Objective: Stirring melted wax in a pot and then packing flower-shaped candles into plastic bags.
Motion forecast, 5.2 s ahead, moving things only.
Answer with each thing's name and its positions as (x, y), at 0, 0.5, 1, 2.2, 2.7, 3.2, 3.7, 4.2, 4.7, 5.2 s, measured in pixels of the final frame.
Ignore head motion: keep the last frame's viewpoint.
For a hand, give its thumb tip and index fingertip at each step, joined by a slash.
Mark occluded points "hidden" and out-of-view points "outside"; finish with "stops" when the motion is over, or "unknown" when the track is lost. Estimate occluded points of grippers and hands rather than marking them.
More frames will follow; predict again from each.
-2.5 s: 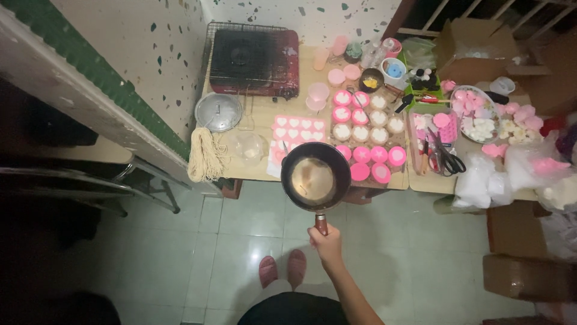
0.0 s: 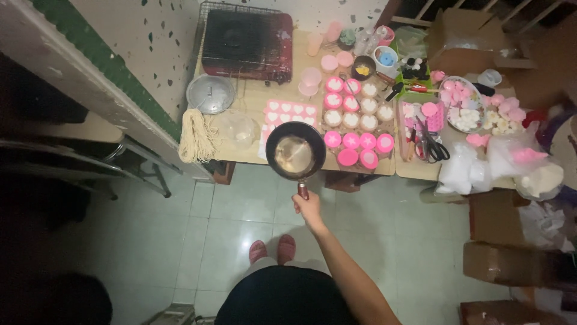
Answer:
black pot with brown handle: (296, 151) (299, 152) (302, 152) (286, 53) (292, 38) (300, 35) (336, 36) (432, 98) (557, 202) outside
long metal spoon: (350, 92) (350, 92) (350, 92) (350, 92) (348, 83) (375, 73) (421, 58) (445, 123) (514, 236) outside
right hand: (295, 197)/(296, 200) (298, 198)/(299, 201) (300, 199)/(302, 203) (314, 112)/(315, 106) (357, 78)/(359, 75) (363, 72)/(366, 73) (440, 26)/(436, 28) (487, 119)/(481, 119) outside outside

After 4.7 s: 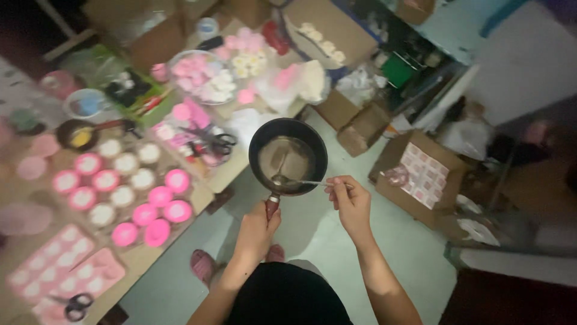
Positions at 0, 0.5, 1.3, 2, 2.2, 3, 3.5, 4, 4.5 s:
black pot with brown handle: (288, 157) (394, 118) (510, 23) outside outside outside outside outside (446, 6)
long metal spoon: (305, 182) (390, 161) (489, 80) (525, 4) outside outside outside outside (390, 23)
left hand: (278, 210)/(270, 211) (378, 161)/(368, 164) (490, 63)/(476, 65) (485, 22)/(473, 26) (478, 14)/(467, 20) outside/(462, 4) (469, 1)/(459, 8) (473, 8)/(465, 16) (471, 44)/(462, 53)
right hand: (338, 179)/(328, 181) (444, 160)/(432, 161) (564, 56)/(549, 62) outside outside outside outside outside outside

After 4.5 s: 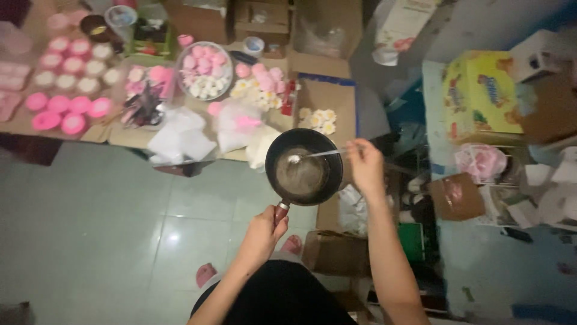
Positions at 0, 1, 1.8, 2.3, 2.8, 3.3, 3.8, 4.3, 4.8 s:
black pot with brown handle: (304, 167) (91, 192) outside outside outside outside outside outside outside
long metal spoon: (320, 154) (137, 184) (37, 104) outside outside outside outside outside outside
left hand: (287, 218)/(278, 219) (86, 250)/(87, 255) outside outside outside outside outside outside outside
right hand: (349, 146)/(345, 148) (156, 155)/(158, 159) (57, 81)/(57, 83) outside outside outside outside outside outside

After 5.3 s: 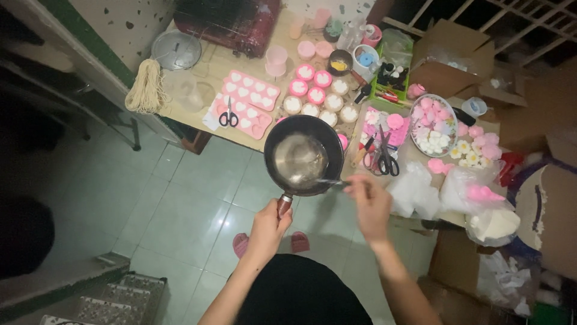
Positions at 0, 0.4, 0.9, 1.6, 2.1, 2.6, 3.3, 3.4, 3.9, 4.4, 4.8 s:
black pot with brown handle: (304, 155) (307, 157) (311, 162) (304, 160) (303, 163) (302, 164) (299, 167) (294, 165) (247, 145) (210, 74) (200, 12)
long metal spoon: (330, 181) (316, 187) (326, 182) (336, 172) (343, 173) (340, 176) (338, 186) (328, 200) (272, 155) (292, 62) (281, 59)
left hand: (291, 209)/(284, 213) (292, 212)/(285, 216) (291, 220)/(281, 223) (286, 218)/(276, 223) (285, 220)/(276, 225) (284, 223)/(274, 229) (278, 228)/(272, 231) (274, 227)/(268, 229) (232, 200)/(229, 203) (205, 121)/(207, 128) (201, 49)/(203, 60)
right hand: (355, 180)/(348, 178) (330, 205)/(330, 198) (332, 220)/(330, 207) (349, 208)/(347, 193) (357, 205)/(356, 192) (360, 216)/(358, 202) (356, 226)/(353, 213) (339, 231)/(335, 217) (275, 188)/(269, 176) (304, 72)/(298, 71) (285, 51)/(285, 50)

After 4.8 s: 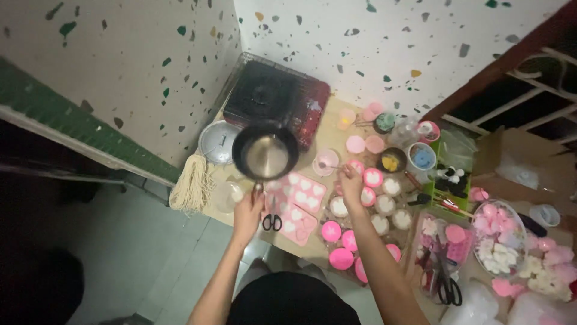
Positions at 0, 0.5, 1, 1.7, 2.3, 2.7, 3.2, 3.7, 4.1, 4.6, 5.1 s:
black pot with brown handle: (265, 152) (275, 93) (265, 97) hidden hidden hidden hidden hidden hidden hidden hidden
pink flower candle: (517, 290) (517, 290) (517, 290) (517, 290) (517, 290) (517, 290) (517, 290) (517, 295) (517, 296) (516, 298) (549, 260)
plastic bag with white pieces: (473, 309) (473, 309) (473, 309) (473, 309) outside outside outside (497, 323) outside outside outside
left hand: (263, 196)/(261, 200) (272, 121)/(268, 126) (265, 125)/(256, 135) outside outside outside outside/(520, 318) outside/(524, 316) outside outside outside

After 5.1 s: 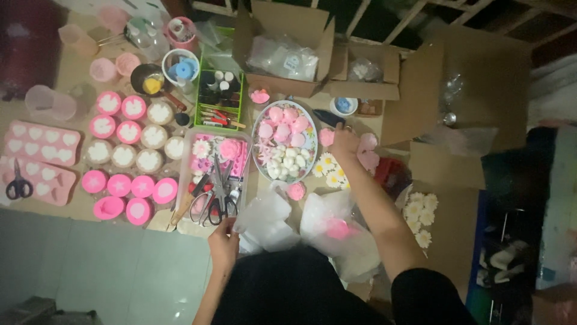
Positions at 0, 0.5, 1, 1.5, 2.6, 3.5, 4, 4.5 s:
pink flower candle: (296, 190) (294, 190) (313, 177) (346, 149) (318, 182) stops
plastic bag with white pieces: (267, 222) (269, 220) (272, 221) (274, 228) (252, 264) (245, 245) (237, 243) (240, 246)
left hand: (237, 227)/(235, 218) (241, 223)/(237, 214) (248, 208)/(240, 200) (258, 216)/(255, 208) (270, 222)/(272, 230) (254, 226)/(237, 229) (230, 253)/(243, 250) (270, 259)/(269, 253)
right hand: (328, 147)/(340, 126) (292, 200)/(307, 173) (307, 183)/(318, 167) (336, 159)/(345, 158) (275, 226)/(272, 231) (268, 223)/(264, 216) (255, 227)/(246, 222) (264, 249)/(250, 232)

